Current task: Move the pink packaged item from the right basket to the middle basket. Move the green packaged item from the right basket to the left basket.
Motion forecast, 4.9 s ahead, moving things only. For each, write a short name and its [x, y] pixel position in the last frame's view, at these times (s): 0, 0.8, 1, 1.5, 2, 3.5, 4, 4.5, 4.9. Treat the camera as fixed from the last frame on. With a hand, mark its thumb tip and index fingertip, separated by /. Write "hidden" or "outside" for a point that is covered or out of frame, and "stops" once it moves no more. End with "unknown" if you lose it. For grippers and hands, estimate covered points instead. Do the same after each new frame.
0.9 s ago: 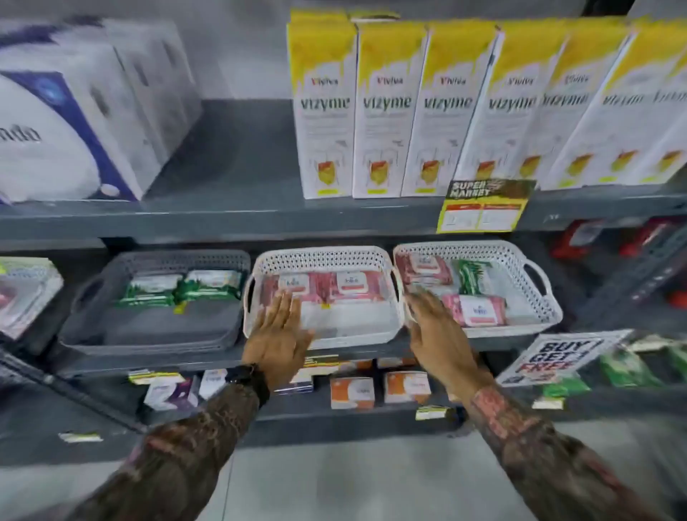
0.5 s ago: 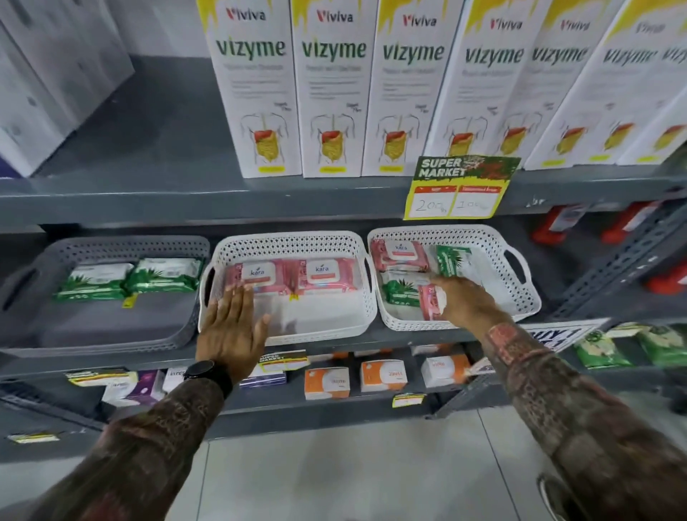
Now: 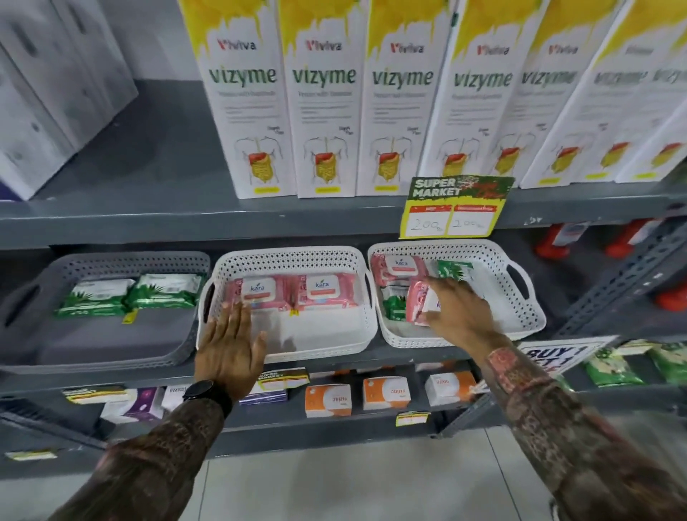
pink Kara wipes pack: [426, 302] [278, 317] [288, 319] stops
pink Kara wipes pack: [398, 269] [398, 269] [398, 269] [391, 268] [326, 281] [336, 309] stops
green and white wipes pack: [395, 302] [395, 302] [395, 302] [395, 302] [395, 302] [190, 275] [66, 319] [101, 316] [101, 316]
left hand: [260, 332]/[241, 306] [253, 342]/[238, 305] [255, 339]/[240, 305] [253, 341]/[240, 305] [253, 342]/[240, 307] [65, 336]/[46, 309] [15, 355]/outside [54, 337]/[38, 310] [291, 316]/[280, 285]
right hand: [420, 318]/[425, 274] [276, 321]/[270, 282] [355, 266]/[346, 237] [398, 281]/[388, 254] [336, 304]/[332, 266] [201, 297]/[201, 248] [84, 338]/[60, 299] [122, 333]/[126, 277] [357, 296]/[365, 256]

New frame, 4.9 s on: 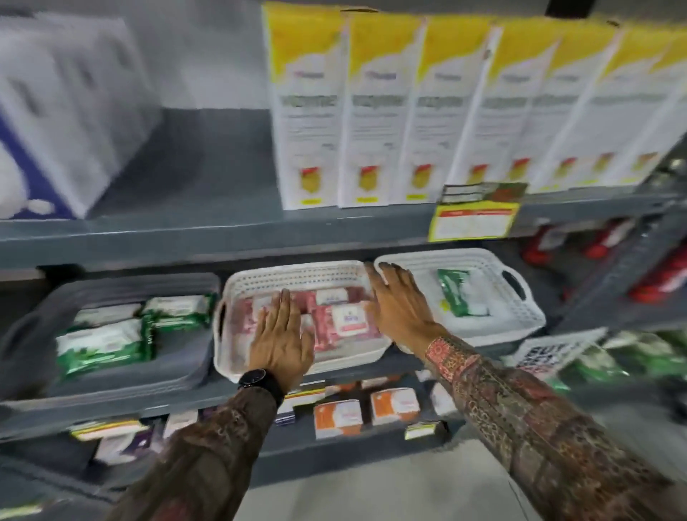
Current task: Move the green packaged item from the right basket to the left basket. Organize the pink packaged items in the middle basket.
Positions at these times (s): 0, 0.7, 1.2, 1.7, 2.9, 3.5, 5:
pink Kara wipes pack: [305, 330] [305, 330] [305, 330] [305, 330] [305, 330] [305, 330] [273, 347]
pink Kara wipes pack: [347, 321] [347, 321] [347, 321] [347, 321] [347, 321] [347, 321] [331, 335]
green and white wipes pack: [104, 346] [104, 346] [104, 346] [104, 346] [90, 362] [97, 367] [78, 360]
green and white wipes pack: [463, 292] [452, 291] [322, 258] [118, 335] [151, 353] [147, 363] [164, 351]
left hand: [308, 328]/[292, 299] [323, 327]/[299, 299] [210, 337]/[190, 310] [63, 382]/[42, 361] [85, 344]/[98, 324] [110, 338]/[105, 312] [278, 350]/[273, 319]
right hand: [367, 305]/[372, 265] [450, 297]/[471, 278] [330, 266]/[339, 258] [145, 346]/[123, 320] [128, 335]/[148, 307] [121, 345]/[147, 307] [334, 345]/[327, 308]

